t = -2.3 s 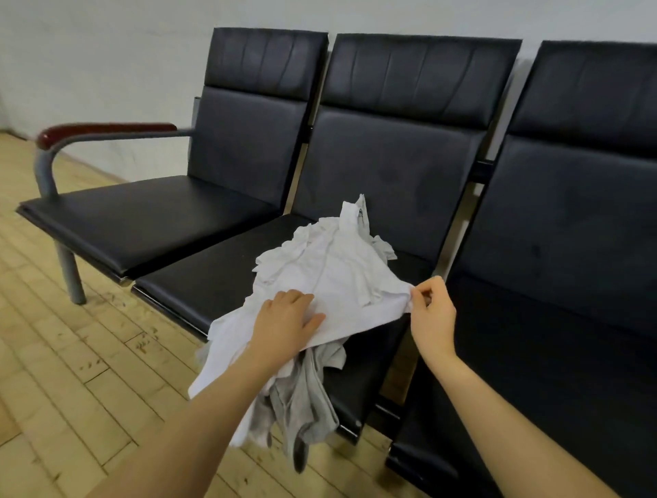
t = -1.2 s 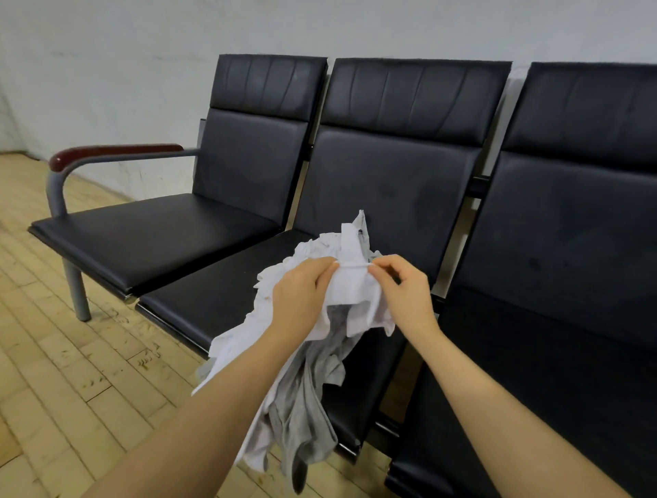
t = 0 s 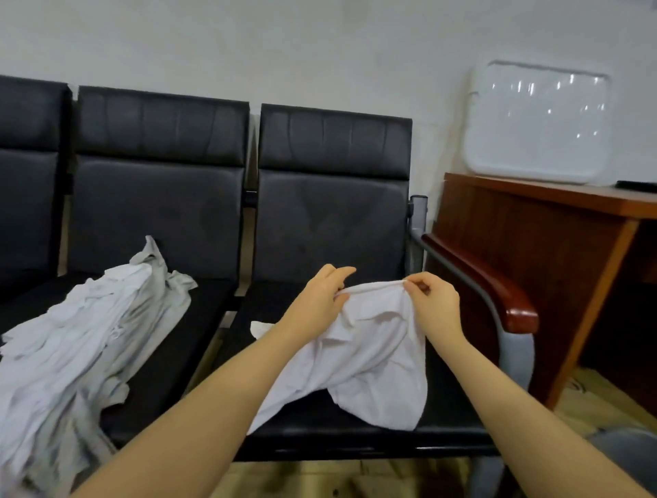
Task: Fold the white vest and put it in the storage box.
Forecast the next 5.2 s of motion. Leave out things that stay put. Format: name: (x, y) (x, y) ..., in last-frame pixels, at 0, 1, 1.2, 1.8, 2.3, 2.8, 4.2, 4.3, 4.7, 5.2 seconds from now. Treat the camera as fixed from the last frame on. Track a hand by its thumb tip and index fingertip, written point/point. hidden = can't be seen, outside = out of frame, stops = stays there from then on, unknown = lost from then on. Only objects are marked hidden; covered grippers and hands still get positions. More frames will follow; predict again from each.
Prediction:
white vest: (359, 354) (317, 347) (316, 340) (313, 339) (326, 346) (304, 348) (324, 344) (323, 344) (312, 345) (319, 338)
left hand: (346, 289)/(353, 263) (299, 340)/(291, 326) (303, 331)/(298, 324) (300, 321)/(301, 314) (316, 337)/(317, 344) (376, 357)/(374, 340) (319, 325)/(313, 337) (311, 339)/(303, 346) (299, 334)/(299, 333) (320, 296)/(323, 292)
right hand: (407, 283)/(401, 283) (360, 342)/(353, 330) (335, 316)/(334, 319) (350, 299)/(344, 296) (381, 327)/(369, 323) (393, 327)/(388, 326) (393, 318)/(381, 318) (380, 322)/(373, 327) (361, 326)/(354, 328) (331, 311)/(330, 306)

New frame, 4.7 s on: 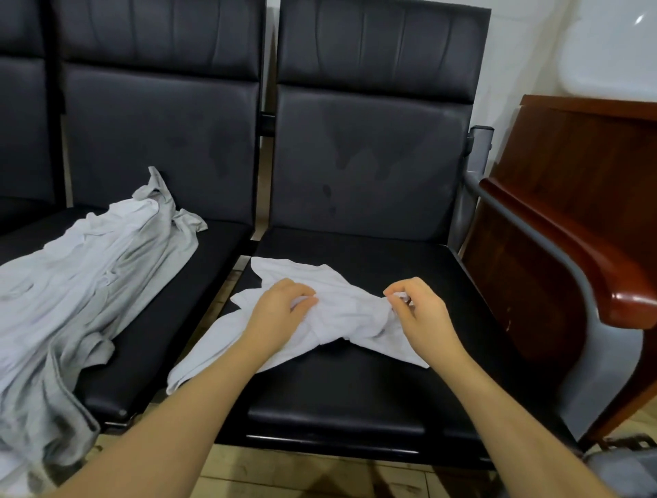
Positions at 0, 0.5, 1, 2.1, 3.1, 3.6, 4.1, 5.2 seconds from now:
white vest: (328, 313) (337, 311) (366, 328) (368, 329) (344, 327) (335, 325) (337, 329) (370, 262)
left hand: (313, 298)/(314, 296) (341, 257)/(345, 251) (368, 288)/(373, 269) (353, 266)/(361, 266) (312, 298)/(313, 295) (283, 325)/(287, 314) (280, 276)/(289, 267) outside
right hand: (392, 295)/(383, 298) (354, 276)/(354, 271) (433, 295)/(426, 295) (406, 303)/(405, 305) (376, 290)/(373, 294) (366, 292)/(364, 295) (399, 290)/(385, 274) outside

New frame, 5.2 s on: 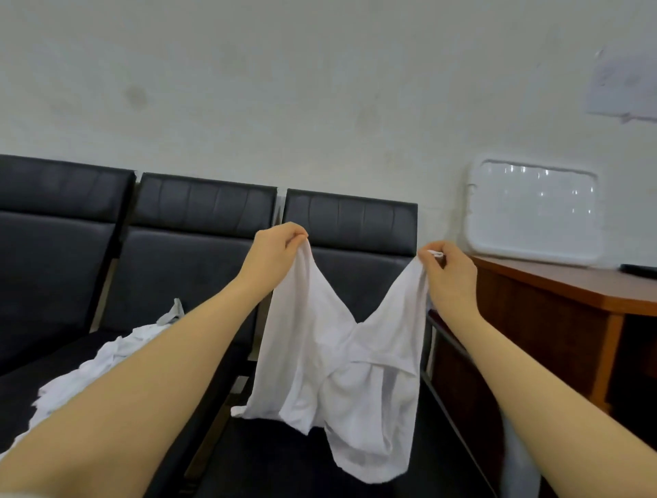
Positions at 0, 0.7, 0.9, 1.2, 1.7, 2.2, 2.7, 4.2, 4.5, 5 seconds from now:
white vest: (344, 370) (347, 395) (341, 392) (346, 385) (355, 380) (382, 367) (378, 374) outside (346, 497) (340, 493)
left hand: (299, 233)/(307, 231) (288, 302)/(279, 302) (275, 287)/(269, 290) (270, 282)/(272, 282) (296, 270)/(298, 270) (317, 214)/(318, 214) (306, 223)/(300, 225) (305, 412)/(306, 403) (297, 399)/(297, 394) (294, 394)/(293, 391)
right hand: (426, 251)/(421, 253) (410, 300)/(415, 303) (415, 321)/(416, 324) (439, 303)/(439, 305) (443, 294)/(439, 295) (483, 227)/(478, 228) (478, 239)/(473, 238) (421, 432)/(419, 420) (417, 413)/(410, 407) (402, 401)/(407, 417)

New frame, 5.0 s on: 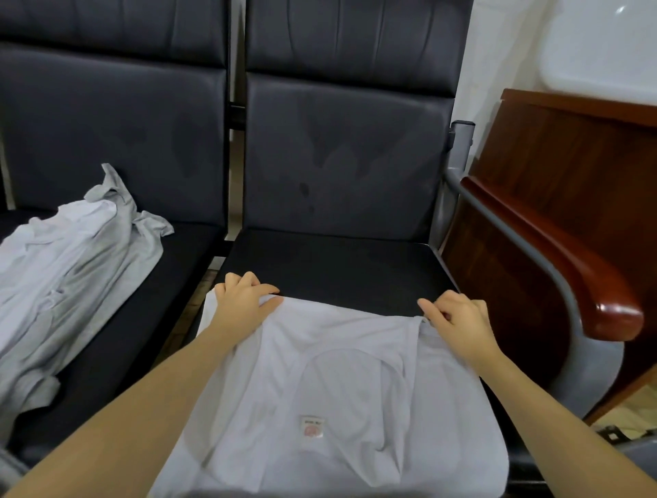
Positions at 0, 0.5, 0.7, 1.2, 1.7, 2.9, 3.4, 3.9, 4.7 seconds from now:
white vest: (339, 400) (333, 397) (331, 398) (334, 339) (337, 295) (347, 354) (342, 342) (332, 353) (333, 351)
left hand: (279, 291)/(278, 285) (257, 288)/(267, 293) (260, 286)/(267, 292) (269, 228)/(273, 233) (276, 177)/(275, 181) (308, 336)/(297, 336) (314, 344)/(301, 319) (366, 311)/(368, 293) (363, 318)/(363, 292)
right hand: (422, 301)/(426, 318) (401, 321)/(402, 321) (402, 314)/(400, 318) (396, 241)/(395, 245) (410, 194)/(407, 194) (406, 350)/(408, 329) (398, 335)/(400, 319) (425, 300)/(438, 279) (374, 294)/(369, 273)

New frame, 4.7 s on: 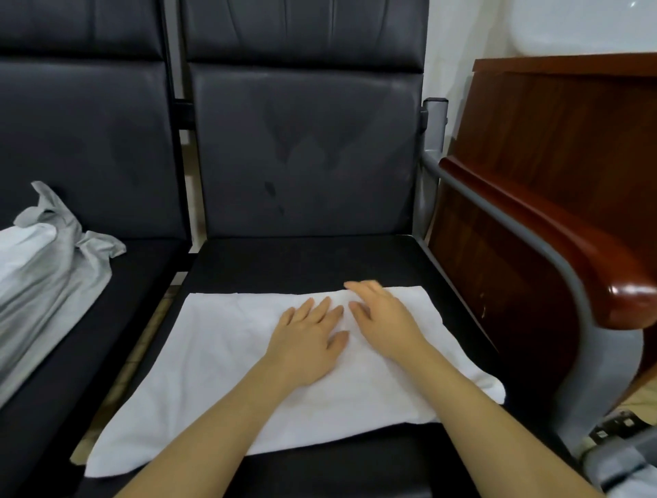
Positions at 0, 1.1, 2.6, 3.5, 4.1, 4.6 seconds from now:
white vest: (313, 370) (295, 365) (339, 375) (350, 373) (353, 372) (355, 376)
left hand: (343, 328)/(342, 297) (180, 340)/(179, 306) (308, 309)/(316, 288) (340, 296)/(340, 273) (356, 309)/(358, 285) (363, 325)/(363, 305)
right hand: (354, 298)/(347, 275) (300, 348)/(292, 320) (348, 306)/(366, 292) (382, 298)/(385, 296) (414, 286)/(409, 290) (409, 293)/(409, 302)

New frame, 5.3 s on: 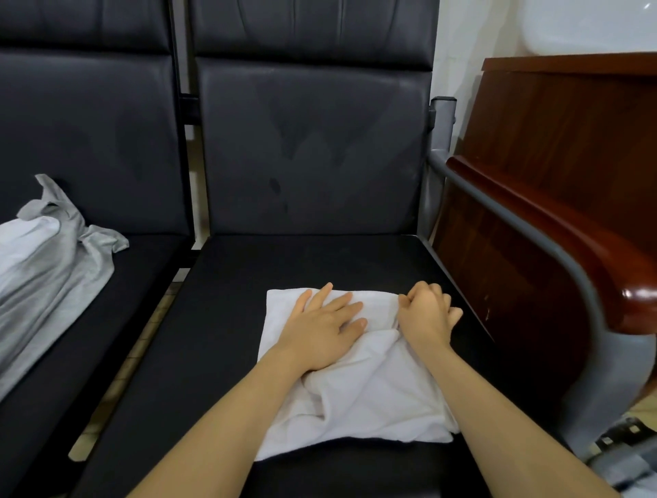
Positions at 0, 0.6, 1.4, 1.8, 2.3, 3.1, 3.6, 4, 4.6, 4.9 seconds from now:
white vest: (357, 375) (336, 366) (343, 371) (346, 372) (346, 373) (340, 376) (349, 386) (343, 381) (350, 371) (351, 364)
left hand: (362, 317)/(365, 301) (309, 364)/(314, 338) (354, 409)/(355, 379) (318, 430)/(311, 392) (301, 406)/(305, 401) (286, 393)/(288, 401) (290, 401)/(292, 391) (274, 457)/(276, 440) (305, 336)/(297, 300) (322, 318)/(321, 292)
right hand: (408, 291)/(412, 293) (336, 345)/(334, 331) (387, 392)/(387, 380) (444, 386)/(431, 389) (432, 383)/(432, 406) (403, 414)/(403, 405) (441, 374)/(427, 370) (420, 428)/(406, 413) (412, 345)/(406, 342) (388, 308)/(391, 310)

